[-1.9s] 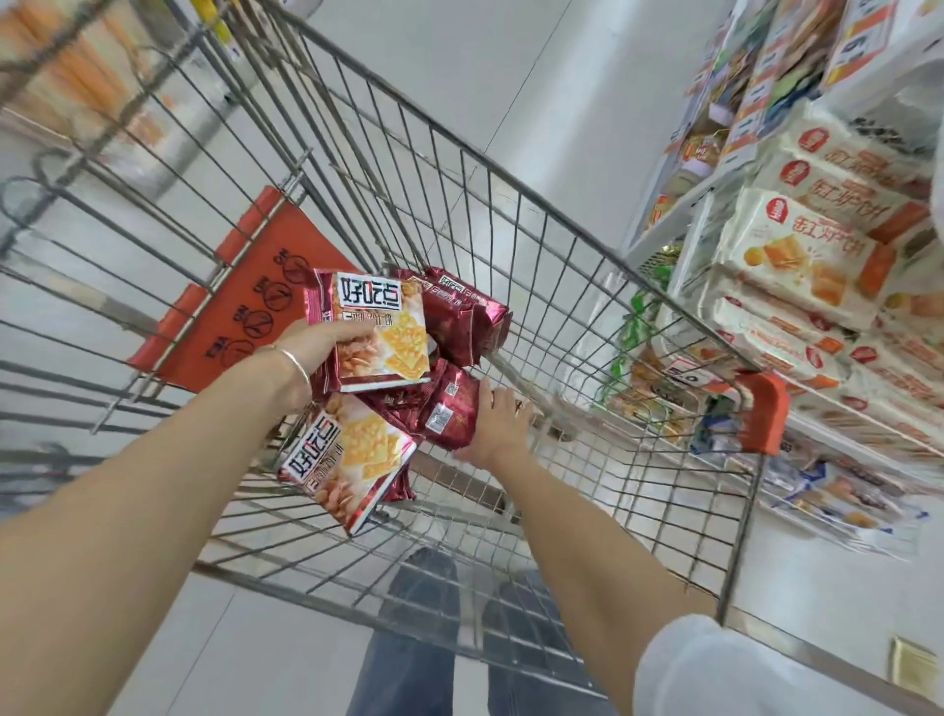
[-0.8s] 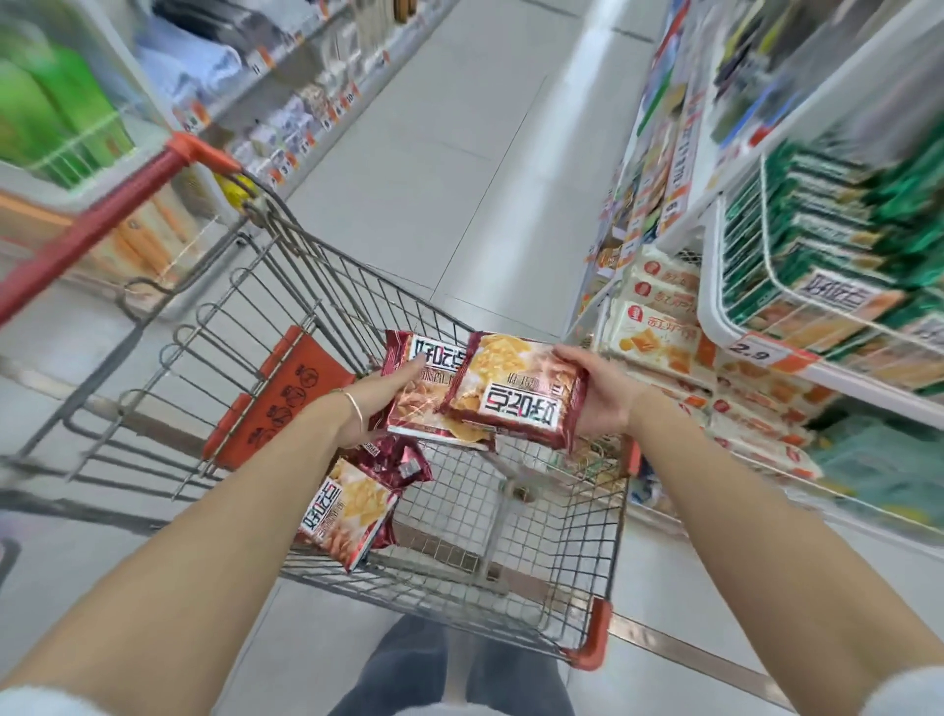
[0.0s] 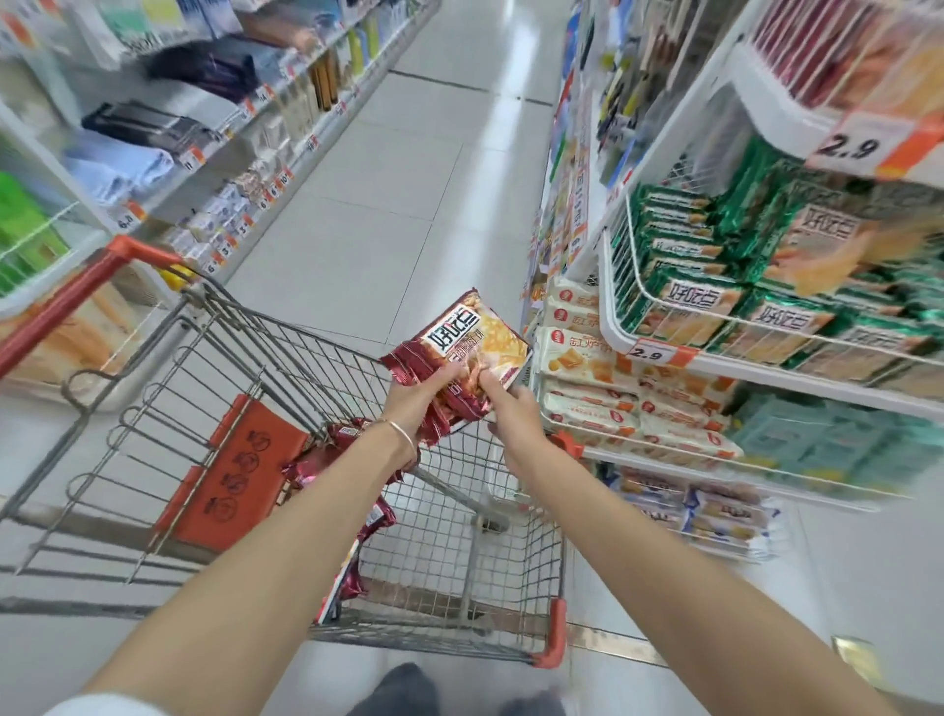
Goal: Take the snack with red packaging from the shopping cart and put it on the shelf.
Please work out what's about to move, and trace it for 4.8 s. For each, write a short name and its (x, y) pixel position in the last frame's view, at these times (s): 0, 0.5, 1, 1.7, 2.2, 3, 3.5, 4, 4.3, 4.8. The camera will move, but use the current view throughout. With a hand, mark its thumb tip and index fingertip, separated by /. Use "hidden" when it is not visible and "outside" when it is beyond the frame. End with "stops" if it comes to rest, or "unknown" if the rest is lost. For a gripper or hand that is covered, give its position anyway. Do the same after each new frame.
red snack packet: (420, 396) (633, 366) outside hidden hidden hidden hidden hidden hidden hidden
red snack packet: (465, 351) (736, 362) outside outside outside outside outside hidden hidden hidden
left hand: (463, 355)/(453, 377) (711, 355)/(679, 366) outside outside outside outside outside (603, 325)/(589, 314) (451, 426)/(444, 427) (293, 530)/(281, 537)
right hand: (480, 375)/(487, 389) (750, 321)/(703, 363) outside outside outside outside outside (709, 318)/(705, 274) (552, 406)/(542, 365) (443, 476)/(444, 447)

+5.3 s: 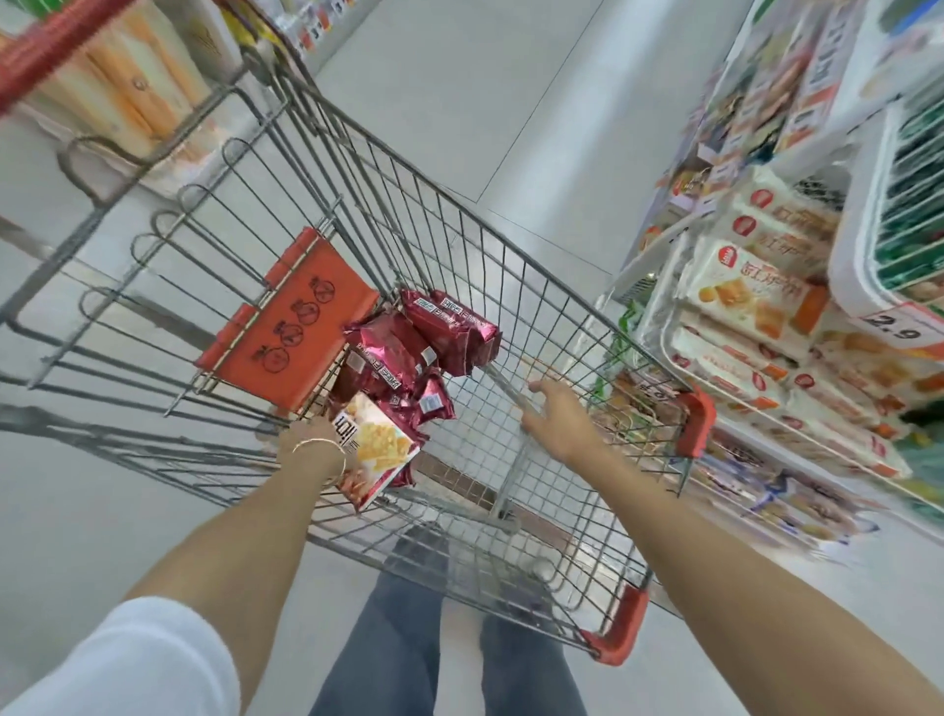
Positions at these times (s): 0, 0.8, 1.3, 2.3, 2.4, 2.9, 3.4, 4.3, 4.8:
red snack packet: (372, 447) (384, 403) (357, 396) (415, 384) (429, 380) (478, 389) (588, 404) hidden hidden
red snack packet: (441, 332) (441, 329) (457, 336) (491, 399) (501, 400) (541, 382) (667, 389) hidden hidden
left hand: (355, 461)/(308, 426) (362, 399)/(351, 382) (331, 322)/(309, 358) (449, 319)/(413, 341) (453, 336)/(422, 353) (471, 309)/(435, 347) (617, 301)/(614, 388) unknown
right hand: (524, 414)/(533, 387) (471, 348)/(471, 331) (472, 371)/(478, 352) (513, 425)/(512, 382) (508, 406)/(519, 330) (565, 359)/(585, 345) (687, 362)/(647, 381) unknown

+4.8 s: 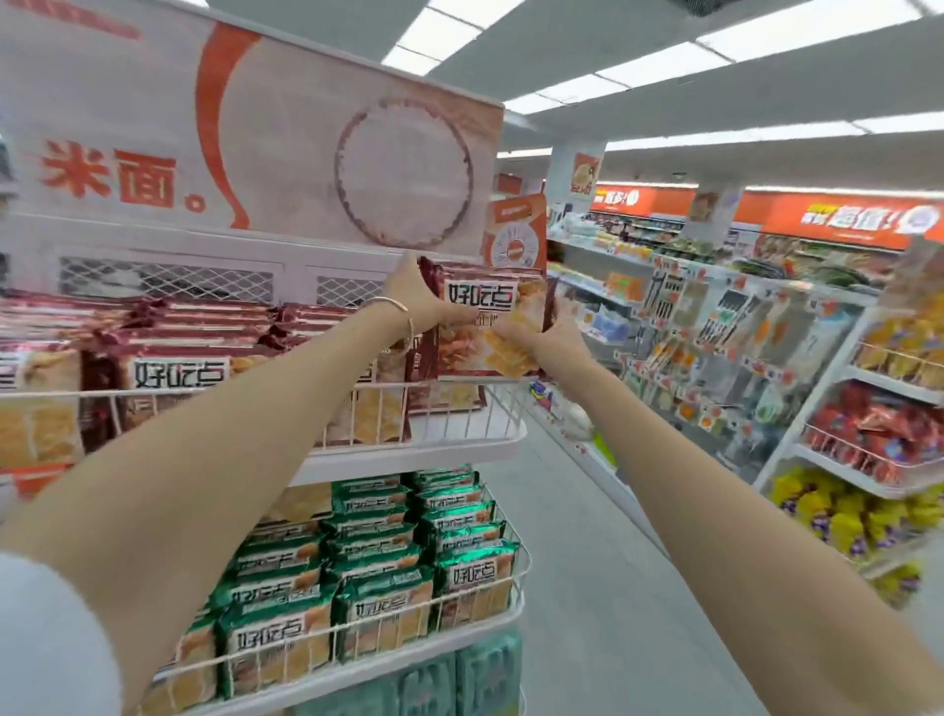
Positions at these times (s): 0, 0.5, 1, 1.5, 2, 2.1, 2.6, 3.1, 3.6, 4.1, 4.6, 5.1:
red snack packet: (487, 322) (460, 371) (454, 393) (453, 391) (469, 389) stops
left hand: (481, 316)/(433, 269) (458, 364)/(425, 323) (433, 356)/(417, 341) (430, 347)/(407, 322) (70, 414)/(46, 374) outside outside unknown
right hand: (483, 319)/(525, 299) (458, 356)/(473, 336) (454, 347)/(451, 358) (470, 353)/(470, 333) (241, 428)/(275, 384) (133, 485)/(176, 429) outside outside outside outside outside outside

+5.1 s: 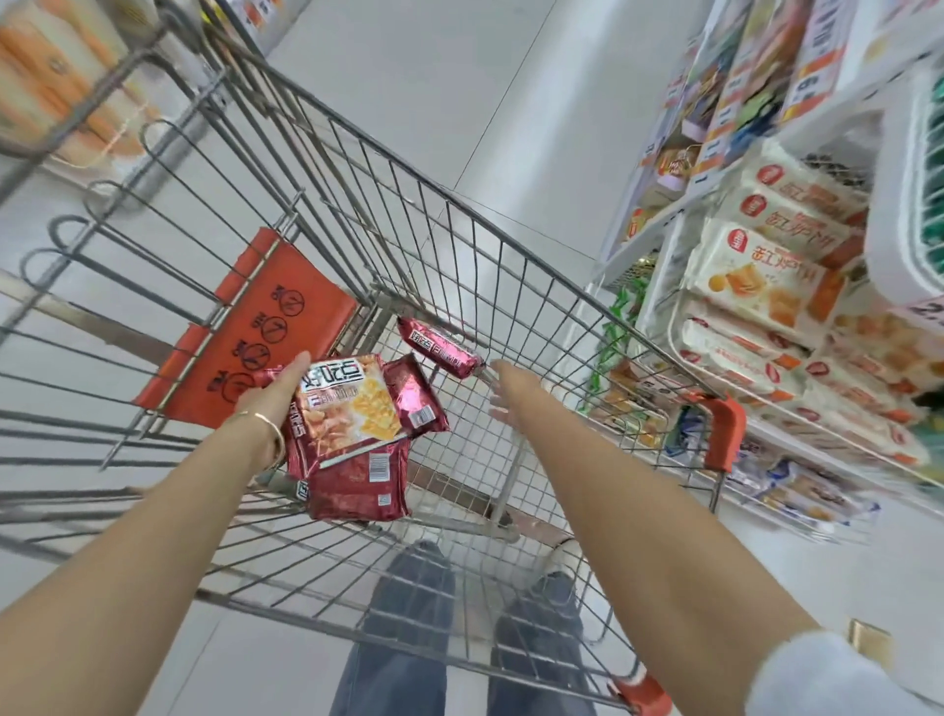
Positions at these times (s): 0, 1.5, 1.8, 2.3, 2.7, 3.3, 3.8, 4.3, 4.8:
red snack packet: (344, 409) (407, 399) (478, 358) outside hidden hidden hidden hidden hidden
red snack packet: (438, 347) (502, 409) (580, 368) outside hidden hidden hidden hidden hidden
left hand: (303, 357)/(286, 401) (475, 324)/(431, 338) (564, 323)/(467, 302) unknown
right hand: (486, 368)/(494, 382) (471, 348)/(468, 335) (669, 267)/(672, 259) outside unknown

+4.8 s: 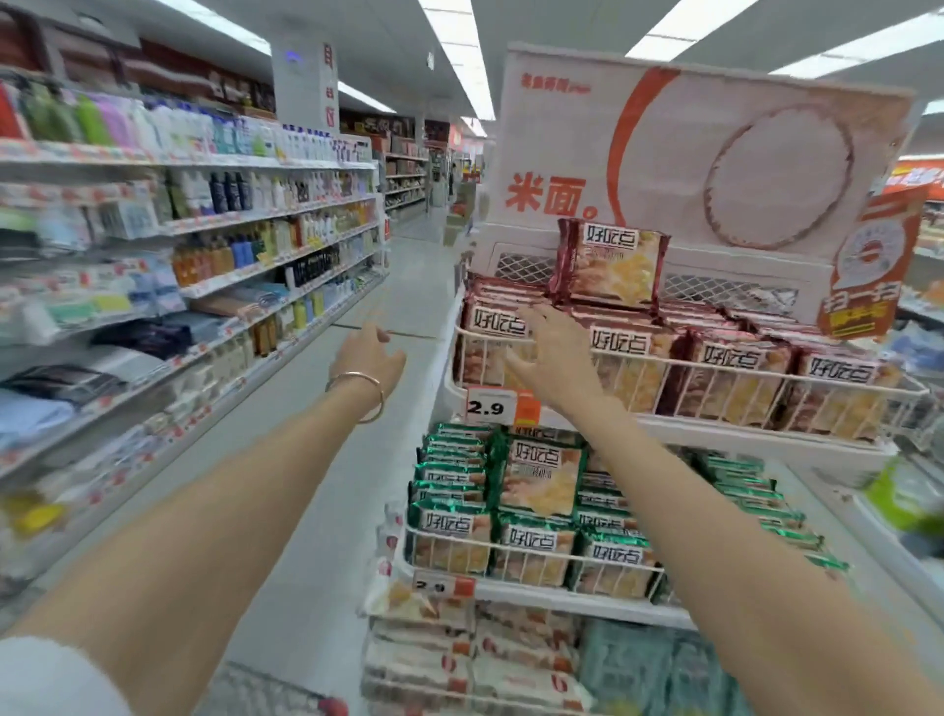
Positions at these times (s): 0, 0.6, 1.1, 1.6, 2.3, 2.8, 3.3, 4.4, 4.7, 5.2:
left hand: (399, 353)/(385, 344) (123, 664)/(125, 665) outside outside outside outside outside outside outside (48, 715)/outside
right hand: (504, 350)/(519, 316) (227, 647)/(242, 598) outside outside outside outside outside outside outside outside

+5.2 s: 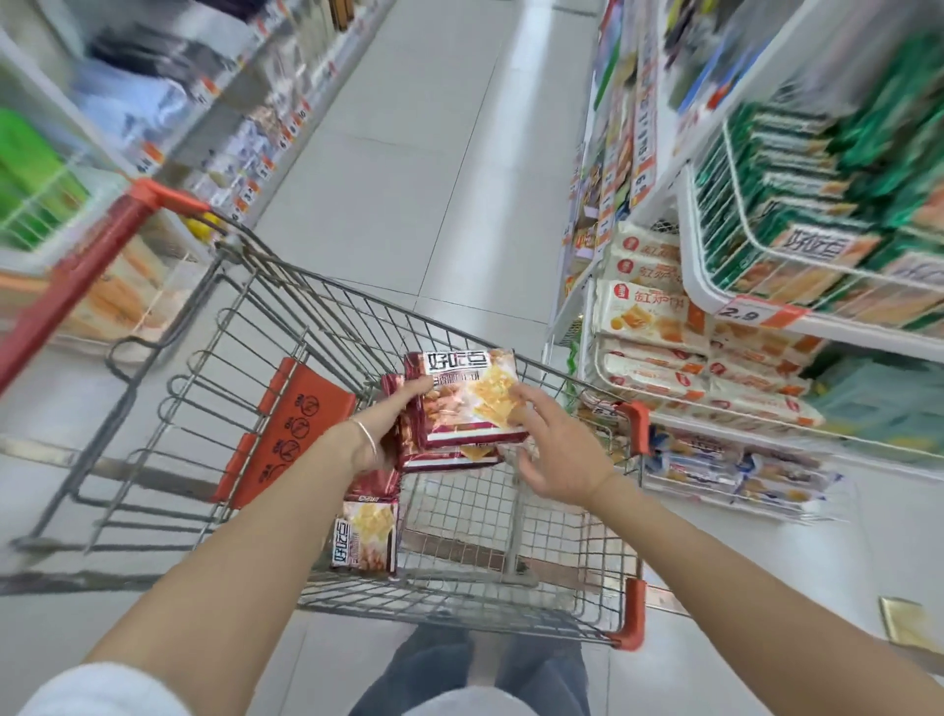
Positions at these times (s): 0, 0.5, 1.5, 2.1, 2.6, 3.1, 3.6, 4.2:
red snack packet: (440, 443) (637, 397) outside hidden hidden hidden hidden hidden
red snack packet: (466, 396) (692, 344) outside outside outside outside outside hidden
left hand: (447, 388)/(441, 423) (691, 318)/(665, 353) outside outside outside outside outside (525, 364)/(507, 359)
right hand: (510, 445)/(508, 419) (723, 305)/(659, 345) unknown

